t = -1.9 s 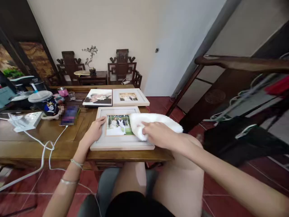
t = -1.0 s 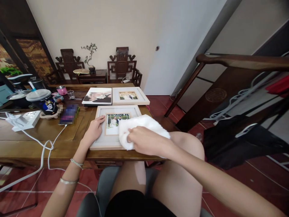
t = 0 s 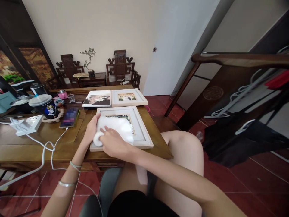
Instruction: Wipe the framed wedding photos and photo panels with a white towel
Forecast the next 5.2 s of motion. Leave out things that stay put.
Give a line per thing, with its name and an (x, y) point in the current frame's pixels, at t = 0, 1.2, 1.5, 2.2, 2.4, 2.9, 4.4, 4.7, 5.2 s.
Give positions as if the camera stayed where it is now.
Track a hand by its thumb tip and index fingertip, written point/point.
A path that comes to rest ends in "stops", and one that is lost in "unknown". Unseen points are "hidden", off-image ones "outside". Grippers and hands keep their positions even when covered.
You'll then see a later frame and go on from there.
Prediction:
white fluffy towel: (114, 130) (133, 105) (138, 119) (136, 108) (141, 118) (136, 118) (138, 130) (130, 125) (132, 118)
left hand: (96, 117)/(101, 113) (106, 124)/(107, 120) (105, 124)/(107, 120) stops
right hand: (105, 142)/(103, 141) (135, 113)/(130, 114) (138, 129)/(134, 132) (133, 116)/(129, 117) (137, 127)/(134, 130) (137, 126)/(130, 128) (138, 140)/(135, 146) (131, 135)/(122, 137) (131, 127)/(124, 128)

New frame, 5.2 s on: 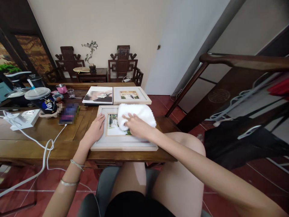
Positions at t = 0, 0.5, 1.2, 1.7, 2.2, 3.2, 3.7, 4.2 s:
white fluffy towel: (135, 117) (128, 120) (133, 135) (118, 108) (127, 129) (137, 130) (156, 131) (129, 135)
left hand: (104, 122)/(108, 117) (103, 123)/(107, 117) (103, 123)/(107, 117) (102, 118)/(103, 111) (103, 121)/(106, 118) stops
right hand: (134, 127)/(126, 127) (127, 129)/(118, 130) (136, 146)/(128, 153) (114, 119)/(108, 116) (125, 140)/(119, 144) (134, 142)/(132, 148) (150, 143)/(145, 148) (122, 151)/(119, 153)

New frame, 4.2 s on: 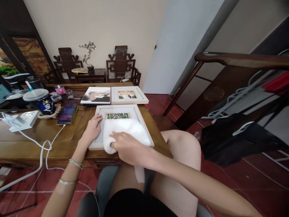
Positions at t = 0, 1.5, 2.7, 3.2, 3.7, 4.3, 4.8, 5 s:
white fluffy towel: (126, 134) (142, 105) (146, 125) (134, 111) (140, 131) (127, 107) (124, 132) (122, 115)
right hand: (120, 149)/(116, 151) (140, 111)/(137, 114) (143, 135)/(138, 140) (130, 119)/(124, 117) (138, 141)/(135, 147) (125, 117)/(118, 115) (126, 143)/(117, 147) (121, 125)/(111, 124)

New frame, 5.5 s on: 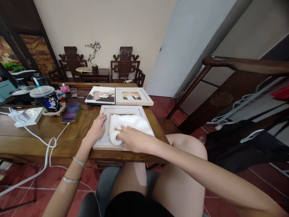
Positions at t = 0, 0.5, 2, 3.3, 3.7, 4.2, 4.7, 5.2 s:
white fluffy towel: (129, 128) (119, 111) (126, 136) (155, 119) (118, 116) (117, 105) (151, 110) (156, 120)
left hand: (103, 123)/(109, 117) (105, 116)/(105, 108) (105, 121)/(109, 118) (107, 123)/(111, 120) (103, 120)/(102, 107) (103, 124)/(107, 113) (103, 124)/(110, 117) (104, 124)/(111, 117)
right hand: (126, 139)/(122, 143) (112, 119)/(108, 117) (118, 151)/(116, 155) (155, 129)/(148, 133) (117, 127)/(113, 128) (112, 112)/(109, 113) (148, 116)/(144, 118) (150, 126)/(146, 129)

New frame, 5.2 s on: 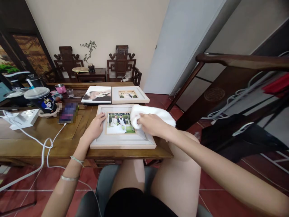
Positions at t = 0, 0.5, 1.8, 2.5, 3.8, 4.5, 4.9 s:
white fluffy towel: (150, 117) (143, 118) (138, 106) (138, 113) (136, 113) (131, 105) (135, 132)
right hand: (145, 123)/(141, 127) (151, 123)/(146, 127) (135, 114)/(129, 113) (139, 121)/(128, 121) (133, 123)/(127, 124) (130, 114)/(121, 111) (135, 143)/(128, 149)

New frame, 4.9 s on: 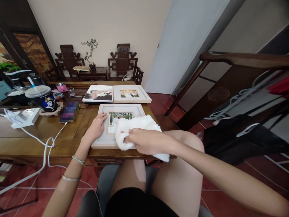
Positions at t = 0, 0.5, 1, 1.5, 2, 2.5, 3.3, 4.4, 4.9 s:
white fluffy towel: (138, 132) (130, 105) (129, 131) (126, 110) (125, 120) (119, 120) (130, 130) (160, 120) (123, 101)
left hand: (101, 122)/(108, 115) (101, 122)/(109, 115) (102, 123)/(108, 115) (102, 121)/(108, 115) (103, 119)/(109, 113) (105, 115)/(105, 107) (103, 120)/(108, 115) stops
right hand: (138, 143)/(131, 149) (129, 115)/(119, 114) (133, 142)/(122, 147) (126, 121)/(114, 120) (127, 130)/(114, 130) (117, 131)/(108, 133) (132, 143)/(125, 148) (155, 131)/(149, 134) (124, 110)/(116, 111)

